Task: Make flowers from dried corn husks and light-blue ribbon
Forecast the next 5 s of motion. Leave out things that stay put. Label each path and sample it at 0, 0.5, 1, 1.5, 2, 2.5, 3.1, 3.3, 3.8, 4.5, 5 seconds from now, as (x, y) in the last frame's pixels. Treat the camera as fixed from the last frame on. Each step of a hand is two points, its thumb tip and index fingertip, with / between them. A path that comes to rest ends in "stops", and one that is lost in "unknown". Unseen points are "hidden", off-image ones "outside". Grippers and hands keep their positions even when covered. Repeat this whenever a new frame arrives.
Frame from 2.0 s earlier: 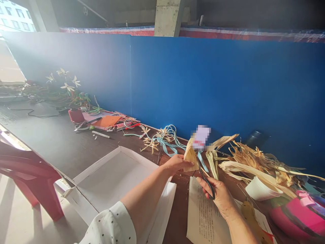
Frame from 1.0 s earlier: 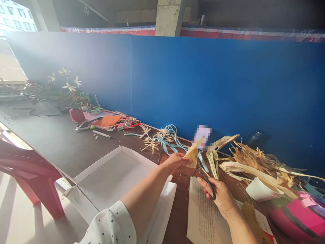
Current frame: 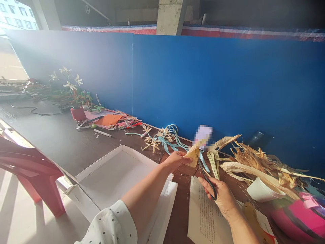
right hand: (199, 179)/(203, 188) (199, 180)/(202, 188) (199, 179)/(200, 185) (199, 179)/(199, 183) (197, 180)/(193, 178) (197, 179)/(199, 188) (198, 179)/(202, 191) (198, 178)/(203, 191) (198, 178)/(196, 180) (198, 179)/(196, 180) (198, 179)/(198, 183)

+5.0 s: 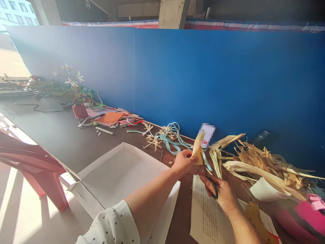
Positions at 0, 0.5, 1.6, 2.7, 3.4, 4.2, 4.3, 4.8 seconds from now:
pale dried corn husk: (198, 148) (198, 149) (195, 153) (198, 158) (198, 157) (195, 155) (196, 156) (203, 164)
black-handled scissors: (208, 176) (209, 177) (209, 178) (211, 181) (211, 180) (215, 178) (217, 176) (223, 176)
left hand: (197, 158)/(195, 159) (199, 157)/(196, 159) (198, 157)/(196, 156) (203, 162)/(201, 159) (206, 165)/(203, 162) (199, 155)/(196, 156) (200, 157)/(197, 157) (205, 166)/(201, 166)
right hand: (201, 178)/(201, 182) (201, 179)/(200, 179) (201, 176)/(199, 177) (201, 176)/(205, 188) (201, 177)/(204, 185) (206, 174)/(205, 176) (208, 174)/(207, 170) (212, 174)/(212, 165)

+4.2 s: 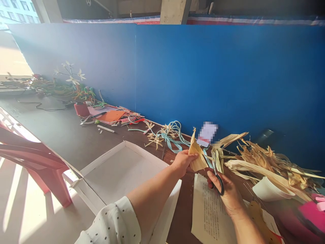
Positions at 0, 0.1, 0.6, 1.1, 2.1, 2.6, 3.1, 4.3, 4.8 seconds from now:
pale dried corn husk: (197, 154) (198, 155) (205, 163) (204, 163) (202, 161) (204, 160) (205, 159) (197, 146) (198, 145)
black-handled scissors: (217, 177) (219, 175) (225, 174) (228, 174) (220, 175) (226, 174) (222, 174) (211, 180) (211, 180)
left hand: (200, 154)/(198, 154) (202, 155)/(199, 156) (206, 165)/(202, 164) (208, 164)/(205, 163) (206, 162)/(205, 161) (208, 163)/(206, 162) (208, 161)/(205, 160) (194, 150)/(192, 150) (193, 150)/(193, 149)
right hand: (208, 173)/(207, 175) (210, 172)/(209, 169) (214, 173)/(214, 164) (216, 172)/(215, 164) (211, 175)/(216, 164) (214, 175)/(216, 165) (211, 175)/(213, 164) (205, 182)/(201, 179) (204, 181)/(199, 179)

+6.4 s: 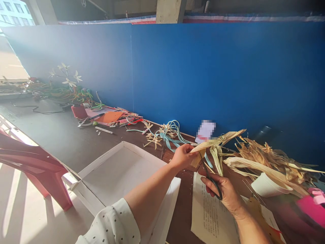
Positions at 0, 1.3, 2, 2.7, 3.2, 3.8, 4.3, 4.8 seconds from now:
right hand: (202, 177)/(198, 174) (200, 179)/(198, 178) (200, 179)/(200, 180) (201, 180)/(197, 176) (200, 181)/(200, 182) (200, 181)/(198, 178) (202, 179)/(198, 175) (202, 179)/(202, 182)

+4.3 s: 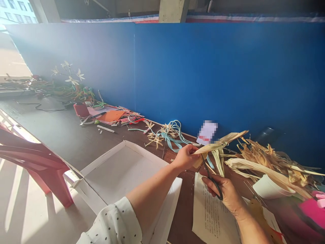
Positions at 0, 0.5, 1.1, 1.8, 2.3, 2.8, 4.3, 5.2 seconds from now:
pale dried corn husk: (204, 150) (204, 150) (203, 149) (209, 157) (203, 160) (203, 159) (193, 148) hidden
black-handled scissors: (210, 178) (211, 178) (211, 176) (220, 173) (224, 173) (227, 172) (212, 175) (213, 176)
left hand: (199, 156)/(199, 152) (200, 155)/(199, 152) (197, 154)/(197, 151) (207, 164)/(201, 162) (210, 164)/(206, 164) (209, 162)/(205, 162) (198, 149)/(196, 150) unknown
right hand: (203, 180)/(200, 176) (204, 179)/(203, 183) (204, 179)/(202, 173) (209, 173)/(211, 165) (212, 173)/(215, 164) (213, 172)/(217, 165) (204, 175)/(205, 181) (204, 178)/(208, 185)

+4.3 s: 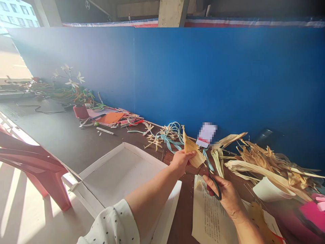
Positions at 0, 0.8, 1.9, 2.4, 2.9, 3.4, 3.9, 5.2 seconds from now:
pale dried corn husk: (192, 150) hidden (192, 150) (195, 150) (197, 151) (197, 151) (197, 151) (202, 152)
right hand: (204, 178)/(205, 184) (204, 181)/(207, 188) (201, 181)/(200, 180) (202, 180)/(201, 181) (203, 180)/(201, 181) (203, 181)/(201, 180) (204, 181)/(200, 177) (204, 181)/(201, 177)

